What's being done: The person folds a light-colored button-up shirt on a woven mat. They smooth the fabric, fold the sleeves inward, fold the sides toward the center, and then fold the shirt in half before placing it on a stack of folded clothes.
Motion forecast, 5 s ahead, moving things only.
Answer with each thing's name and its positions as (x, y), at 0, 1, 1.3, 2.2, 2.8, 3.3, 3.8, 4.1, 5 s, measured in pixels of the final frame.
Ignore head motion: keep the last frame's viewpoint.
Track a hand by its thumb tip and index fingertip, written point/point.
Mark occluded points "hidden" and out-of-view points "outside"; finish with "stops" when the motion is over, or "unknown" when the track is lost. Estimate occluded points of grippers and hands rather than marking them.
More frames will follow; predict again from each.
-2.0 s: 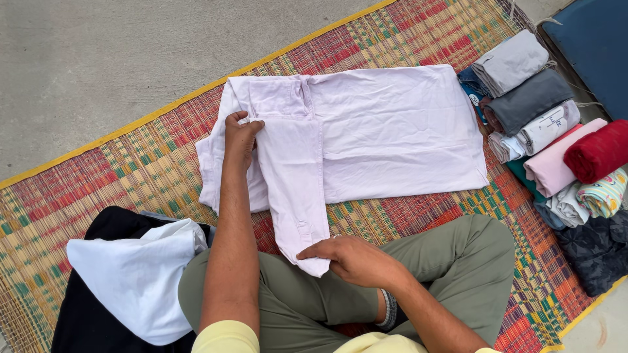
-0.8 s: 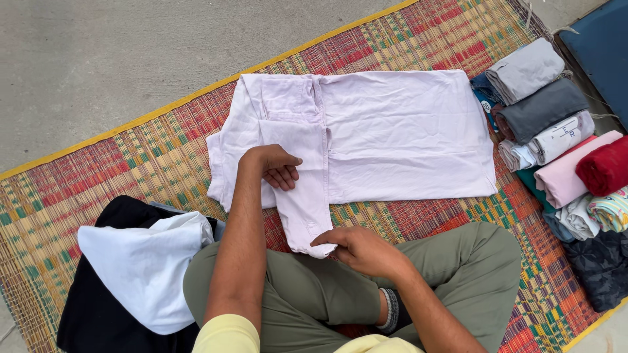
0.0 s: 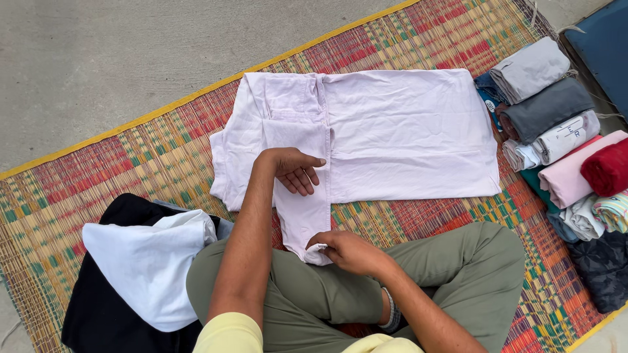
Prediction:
pale lilac button-up shirt: (355, 139) (356, 135) (358, 140) (354, 142) (357, 155) (356, 150) (357, 148) (362, 146) (373, 147)
left hand: (318, 169)/(309, 188) (298, 146)/(282, 165) (296, 176)/(280, 175) (278, 177)/(264, 183) (292, 152)/(292, 137) (278, 144)/(280, 130) (274, 143)/(279, 128) (279, 144)/(283, 128) (264, 208)/(261, 194)
right hand: (325, 253)/(308, 244) (324, 156)/(335, 151) (324, 174)/(324, 174) (319, 184)/(322, 181) (298, 164)/(297, 145) (280, 143)/(284, 113) (285, 153)/(294, 122) (288, 153)/(298, 122) (394, 211)/(390, 198)

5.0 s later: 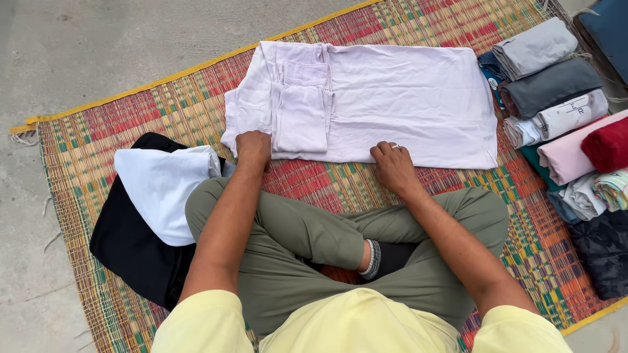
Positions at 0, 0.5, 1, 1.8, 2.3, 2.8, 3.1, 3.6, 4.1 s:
pale lilac button-up shirt: (361, 106) (368, 114) (366, 114) (385, 129) (366, 129) (356, 112) (355, 106) (347, 107) (349, 114)
left hand: (264, 160)/(263, 149) (261, 157)/(259, 157) (261, 158)/(256, 158) (354, 180)/(339, 166) (303, 121)/(294, 113) (282, 94)/(275, 91) (298, 98)/(296, 108) (274, 76)/(294, 121) (289, 132)/(276, 122)
right hand: (378, 167)/(374, 153) (407, 162)/(402, 159) (416, 171)/(413, 163) (417, 193)/(425, 178) (342, 166)/(346, 147) (319, 128)/(330, 106) (306, 93)/(313, 70) (309, 108)/(302, 99) (309, 135)/(310, 120)

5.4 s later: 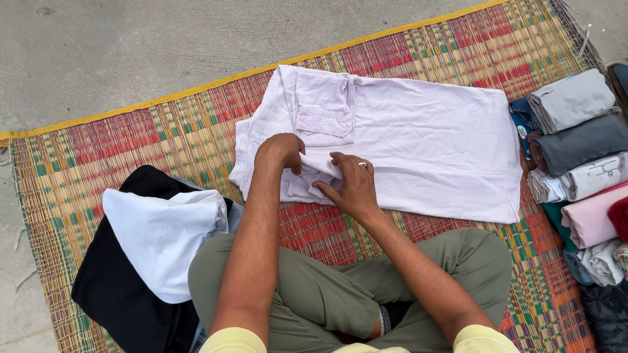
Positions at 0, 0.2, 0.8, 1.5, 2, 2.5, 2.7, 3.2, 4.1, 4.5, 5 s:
pale lilac button-up shirt: (378, 145) (377, 143) (377, 142) (380, 153) (373, 151) (371, 147) (373, 146) (375, 152) (364, 154) (362, 154) (361, 170)
left hand: (293, 176)/(300, 154) (295, 180)/(303, 159) (294, 158)/(301, 143) (303, 187)/(300, 171) (320, 184)/(320, 183) (300, 183)/(293, 174) (300, 184)/(293, 170) (310, 162)/(297, 168) (266, 92)/(275, 110) (270, 97)/(289, 115) (225, 100)/(263, 117)
right hand: (316, 185)/(332, 156) (315, 182)/(326, 155) (329, 165)/(330, 143) (326, 189)/(317, 181) (321, 193)/(324, 192) (333, 179)/(341, 163) (333, 184)/(340, 169) (341, 162)/(345, 153) (321, 101)/(324, 110) (343, 91)/(340, 99) (348, 132)/(353, 141)

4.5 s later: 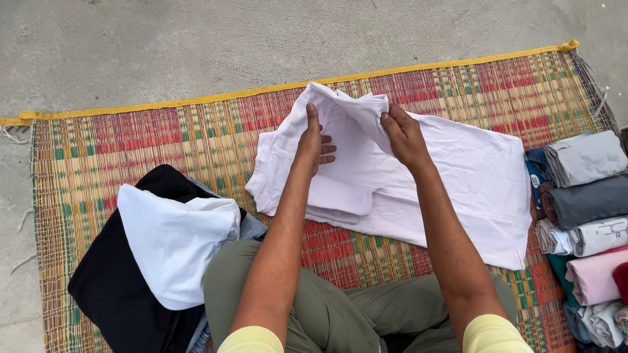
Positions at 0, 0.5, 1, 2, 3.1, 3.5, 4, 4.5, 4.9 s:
pale lilac button-up shirt: (391, 178) (388, 193) (390, 195) (392, 193) (387, 193) (383, 189) (384, 184) stops
left hand: (309, 108)/(319, 126) (262, 104)/(292, 125) (299, 126)/(293, 120) (286, 117)/(284, 111) (287, 122)/(280, 120) (324, 122)/(316, 117) (377, 172)/(384, 161) (372, 167)/(380, 163) (374, 170)/(380, 166)
right hand: (384, 115)/(379, 122) (387, 157)/(390, 167) (363, 200)/(355, 192) (351, 138)/(353, 133) (397, 165)/(400, 150) (516, 168)/(529, 167) (506, 171)/(512, 174) (522, 193)/(527, 197) (506, 207)/(513, 205)

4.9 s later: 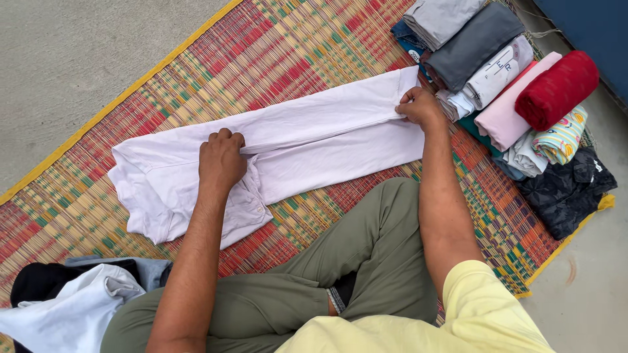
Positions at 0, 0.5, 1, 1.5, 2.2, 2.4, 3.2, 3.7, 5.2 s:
pale lilac button-up shirt: (270, 152) (269, 154) (279, 152) (278, 155) (284, 158) (284, 165) (273, 178) (274, 170) (280, 160)
left hand: (236, 157)/(241, 148) (252, 142)/(248, 127) (266, 151)/(233, 121) (174, 140)/(122, 133) (144, 128)/(130, 109) (189, 179)/(198, 173) (164, 156)/(203, 180) (161, 154)/(172, 157) (183, 167)/(163, 155)
right hand: (395, 111)/(401, 104) (275, 135)/(273, 105) (352, 83)/(383, 68) (363, 78)/(401, 66) (297, 132)/(297, 124) (252, 236)/(242, 225) (230, 234)/(222, 227) (193, 146)/(191, 142) (221, 164)/(233, 140)

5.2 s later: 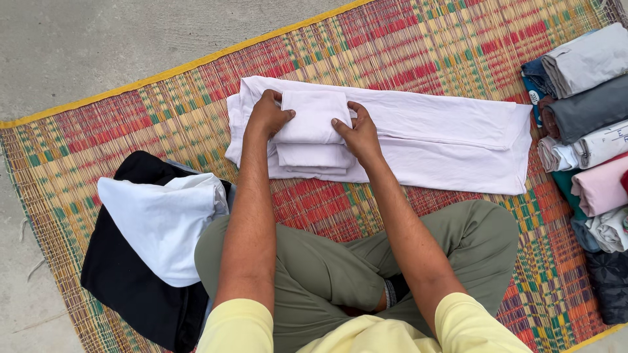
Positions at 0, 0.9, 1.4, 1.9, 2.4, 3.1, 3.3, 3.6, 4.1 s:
left hand: (295, 113)/(280, 97) (310, 138)/(308, 112) (301, 124)/(310, 112) (316, 125)/(310, 119) (320, 143)/(329, 129) (302, 110)/(291, 112) (295, 110)/(283, 106) (301, 84)/(296, 93) (300, 90)/(300, 106)
right hand: (334, 122)/(348, 105) (310, 142)/(316, 115) (327, 161)/(319, 145) (331, 177)/(316, 163) (332, 181)/(317, 165) (330, 119)/(332, 105) (340, 115)/(342, 94) (320, 159)/(318, 135) (330, 125)/(338, 104)

